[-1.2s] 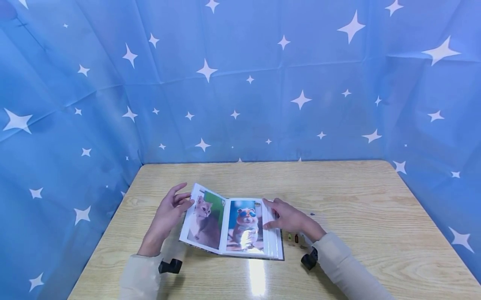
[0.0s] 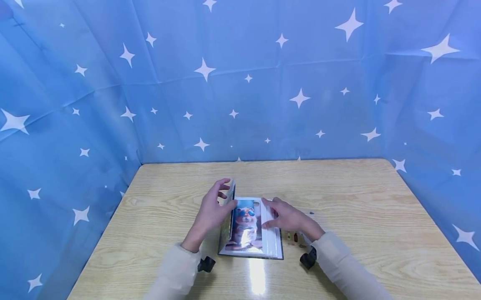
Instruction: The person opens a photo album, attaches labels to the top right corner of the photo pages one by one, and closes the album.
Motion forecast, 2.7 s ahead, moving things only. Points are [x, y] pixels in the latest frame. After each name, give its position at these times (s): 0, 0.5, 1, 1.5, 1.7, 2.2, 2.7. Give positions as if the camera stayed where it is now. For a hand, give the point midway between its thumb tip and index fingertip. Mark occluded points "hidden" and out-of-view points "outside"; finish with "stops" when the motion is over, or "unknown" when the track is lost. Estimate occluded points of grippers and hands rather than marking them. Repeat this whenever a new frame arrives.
left hand: [239, 190] [257, 196] [262, 199] [266, 204] [266, 207] [263, 219] [265, 221]

